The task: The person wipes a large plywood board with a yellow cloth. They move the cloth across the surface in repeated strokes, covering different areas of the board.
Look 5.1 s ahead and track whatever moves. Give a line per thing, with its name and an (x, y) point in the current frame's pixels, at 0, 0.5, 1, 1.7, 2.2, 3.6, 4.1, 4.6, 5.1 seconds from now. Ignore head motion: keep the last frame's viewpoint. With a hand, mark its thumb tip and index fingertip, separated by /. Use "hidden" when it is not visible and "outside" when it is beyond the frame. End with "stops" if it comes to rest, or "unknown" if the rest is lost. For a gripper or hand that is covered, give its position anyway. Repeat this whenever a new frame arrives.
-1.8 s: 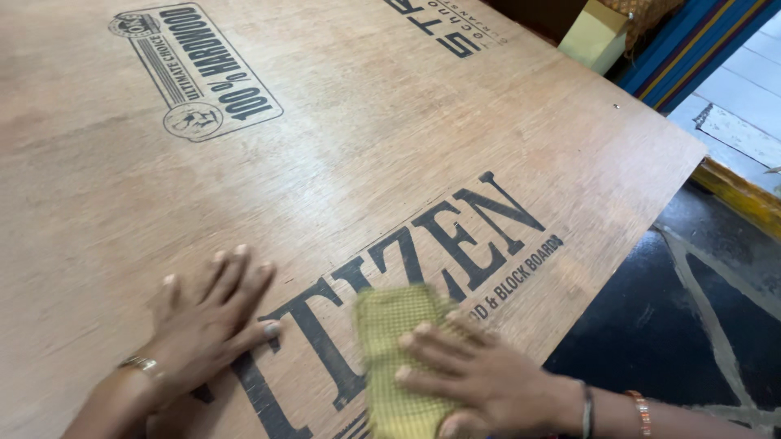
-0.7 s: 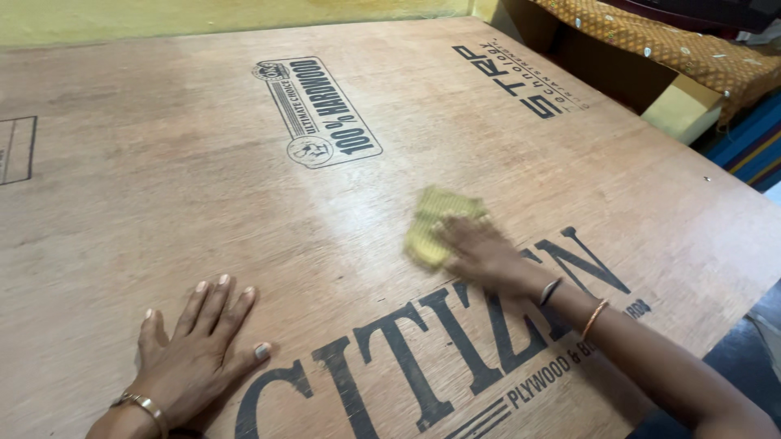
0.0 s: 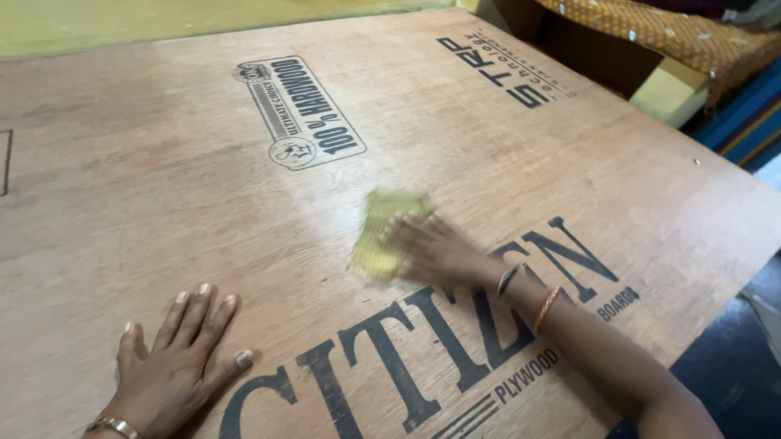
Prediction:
yellow checked cloth: (393, 233) (534, 184) (428, 337) (568, 269) (295, 395) (239, 391) (636, 196) (385, 136) (126, 218)
left hand: (246, 359)/(236, 300) (245, 354)/(232, 297) (250, 400)/(251, 335) (246, 398)/(256, 341) (249, 374)/(249, 303) (216, 329)/(212, 283) (257, 369)/(226, 299) (262, 363)/(235, 294) (266, 356)/(235, 293)
right hand: (402, 280)/(389, 231) (512, 195)/(521, 172) (449, 380)/(421, 335) (573, 313)/(565, 270) outside/(278, 430) (303, 437)/(250, 399) (600, 182)/(623, 180) (354, 146)/(370, 129) (129, 241)/(110, 215)

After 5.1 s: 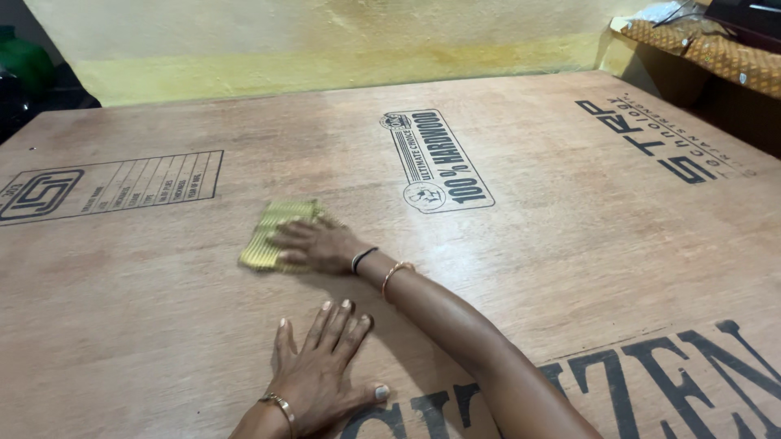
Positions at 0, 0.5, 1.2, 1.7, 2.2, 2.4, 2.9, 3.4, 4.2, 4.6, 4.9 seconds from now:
yellow checked cloth: (287, 237) (542, 188) (657, 236) (432, 353) (611, 282) outside (600, 247) outside (728, 405) (706, 423) outside
left hand: (383, 394)/(361, 323) (387, 387)/(374, 303) (383, 388)/(371, 320) (379, 387)/(365, 324) (374, 390)/(372, 325) (366, 387)/(357, 329) (381, 384)/(362, 313) (374, 380)/(359, 316) (403, 372)/(401, 320) outside/(592, 373) outside/(623, 377)
right hand: (286, 257)/(275, 232) (523, 196)/(529, 180) (637, 246)/(642, 224) (442, 401)/(416, 352) (602, 314)/(596, 281) (774, 317)/outside (575, 265)/(583, 247) outside outside/(708, 390) outside/(681, 418) outside

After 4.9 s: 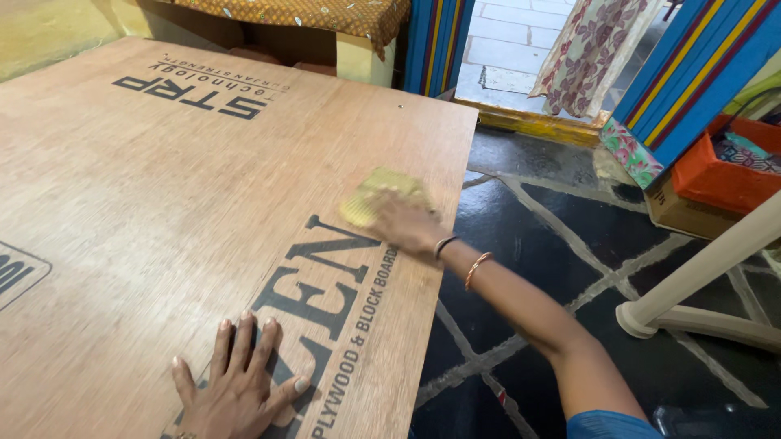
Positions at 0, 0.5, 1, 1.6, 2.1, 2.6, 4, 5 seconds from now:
yellow checked cloth: (384, 202) (225, 228) (393, 132) (405, 171) (345, 294) (325, 356) hidden (288, 176)
left hand: (304, 375)/(268, 325) (284, 349)/(257, 319) (270, 342)/(266, 329) (281, 354)/(271, 320) (291, 391)/(296, 348) (229, 418)/(206, 380) outside outside
right hand: (363, 232)/(362, 202) (227, 260)/(206, 238) (372, 140)/(379, 126) (393, 190)/(389, 168) (352, 348)/(327, 305) (358, 404)/(322, 364) unknown

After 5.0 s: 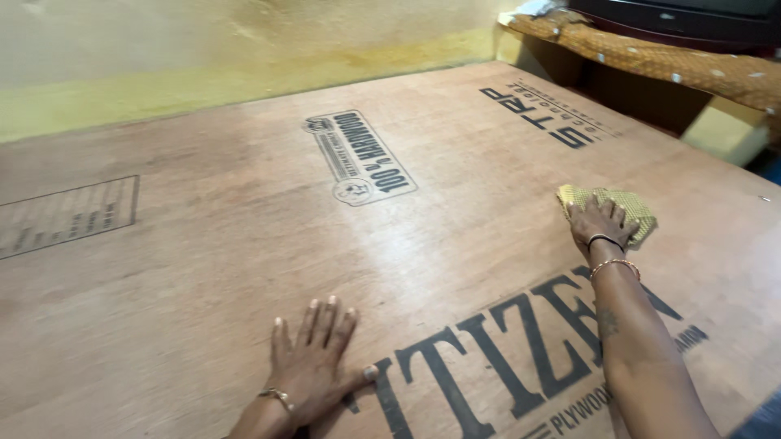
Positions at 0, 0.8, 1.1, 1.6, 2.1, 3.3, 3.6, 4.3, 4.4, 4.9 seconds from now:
yellow checked cloth: (605, 213) (240, 259) (416, 180) (675, 220) (367, 183) (546, 199) (506, 198) (355, 260) (408, 230) (601, 223)
left hand: (377, 371)/(352, 310) (382, 361)/(354, 294) (378, 362)/(354, 302) (382, 359)/(354, 292) (381, 371)/(358, 314) (382, 373)/(357, 315) (384, 375)/(350, 304) (386, 375)/(349, 299) (386, 377)/(351, 302) (385, 376)/(355, 312)
right hand: (568, 205)/(588, 194) (239, 284)/(224, 259) (388, 194)/(404, 180) (628, 135)/(659, 133) (351, 192)/(368, 186) (519, 198)/(532, 184) (482, 209)/(490, 190) (362, 294)/(348, 266) (405, 258)/(395, 233) (572, 222)/(582, 205)

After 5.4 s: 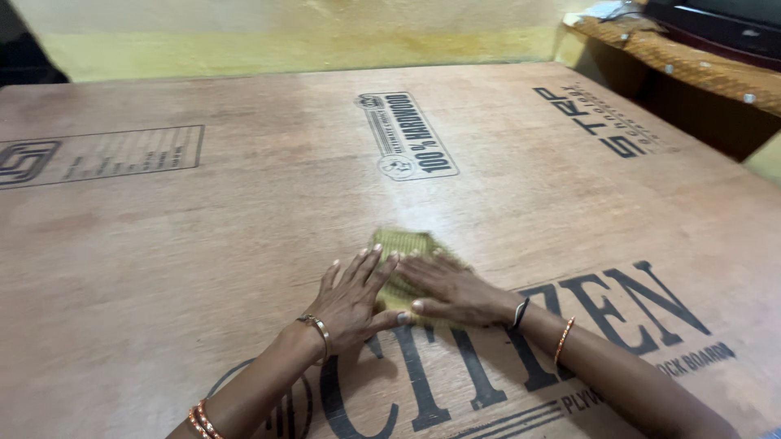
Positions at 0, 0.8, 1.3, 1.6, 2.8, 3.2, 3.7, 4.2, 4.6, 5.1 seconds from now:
yellow checked cloth: (412, 271) (435, 271) (411, 288) (420, 277) (362, 405) (153, 410) (294, 305) outside outside (331, 345)
left hand: (411, 318)/(395, 255) (458, 297)/(442, 257) (446, 310)/(433, 265) (468, 294)/(456, 254) outside/(400, 376) (239, 380)/(198, 336) (335, 313)/(317, 268) outside outside (372, 396)/(374, 332)
right hand: (423, 290)/(412, 256) (453, 269)/(437, 231) (462, 226)/(457, 211) (466, 227)/(458, 212) (453, 243)/(445, 235) (435, 266)/(425, 246) (395, 286)/(380, 252) (400, 295)/(378, 256) (399, 293)/(378, 254) (394, 289)/(375, 254)

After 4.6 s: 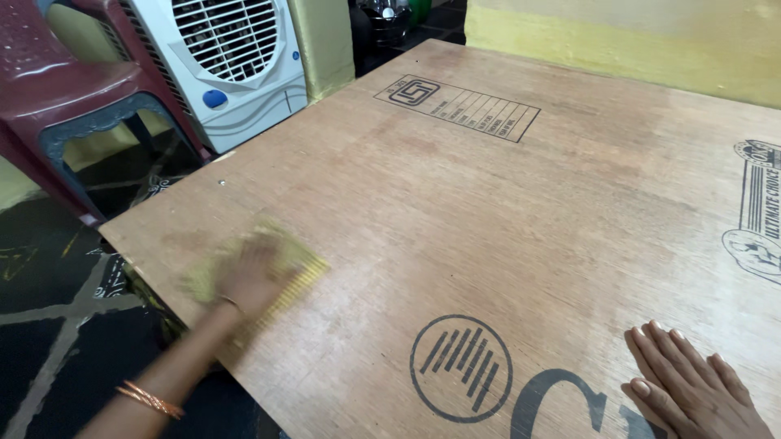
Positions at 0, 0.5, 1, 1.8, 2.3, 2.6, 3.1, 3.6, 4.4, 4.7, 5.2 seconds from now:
yellow checked cloth: (254, 274) (524, 375) (182, 239) (536, 419) (357, 226) (424, 263) (597, 300) (384, 186) (549, 198) (722, 281) (478, 172)
left hand: (301, 272)/(277, 235) outside/(574, 403) (233, 218)/(210, 201) outside (404, 226)/(388, 197) (470, 279)/(458, 243) (642, 337)/(646, 294) (424, 185)/(401, 164) (603, 209)/(565, 196) (778, 310)/(763, 271) (524, 178)/(498, 154)
right hand: (630, 393)/(635, 337) (622, 383)/(624, 333) (627, 383)/(633, 338) (638, 391)/(626, 337) (639, 387)/(630, 337) (647, 386)/(643, 335) (668, 374)/(673, 328) (647, 367)/(658, 331) (640, 359)/(673, 321) (640, 365)/(658, 330) (638, 363)/(656, 330)

